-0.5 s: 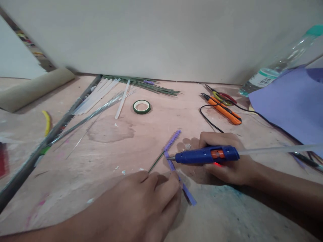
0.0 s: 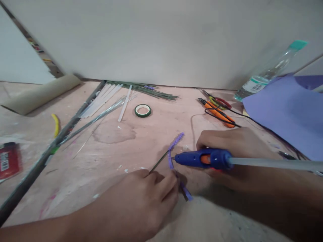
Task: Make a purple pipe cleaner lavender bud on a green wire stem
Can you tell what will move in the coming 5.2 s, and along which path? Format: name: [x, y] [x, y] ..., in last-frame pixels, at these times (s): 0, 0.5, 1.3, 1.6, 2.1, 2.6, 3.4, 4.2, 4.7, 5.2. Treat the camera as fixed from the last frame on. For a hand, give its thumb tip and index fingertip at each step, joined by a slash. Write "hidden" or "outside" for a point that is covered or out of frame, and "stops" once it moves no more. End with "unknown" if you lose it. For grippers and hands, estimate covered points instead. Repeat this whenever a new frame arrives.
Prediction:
blue hot glue gun: [204, 159] [216, 132] stops
green wire stem with purple lavender bud strip: [167, 152] [162, 152] [174, 118] [160, 140] [158, 145] [157, 145] [159, 154] stops
right hand: [207, 162]/[212, 162] [228, 135]/[216, 128] [184, 130]/[179, 135] [175, 144]/[172, 162] [172, 151]/[176, 162] [171, 149]/[173, 163] [170, 161]/[176, 168] [170, 158]/[177, 171] [170, 163]/[178, 172] [171, 154]/[177, 170]

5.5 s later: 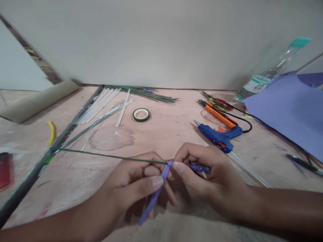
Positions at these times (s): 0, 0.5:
left hand: [165, 177]/[169, 196] [164, 177]/[169, 187]

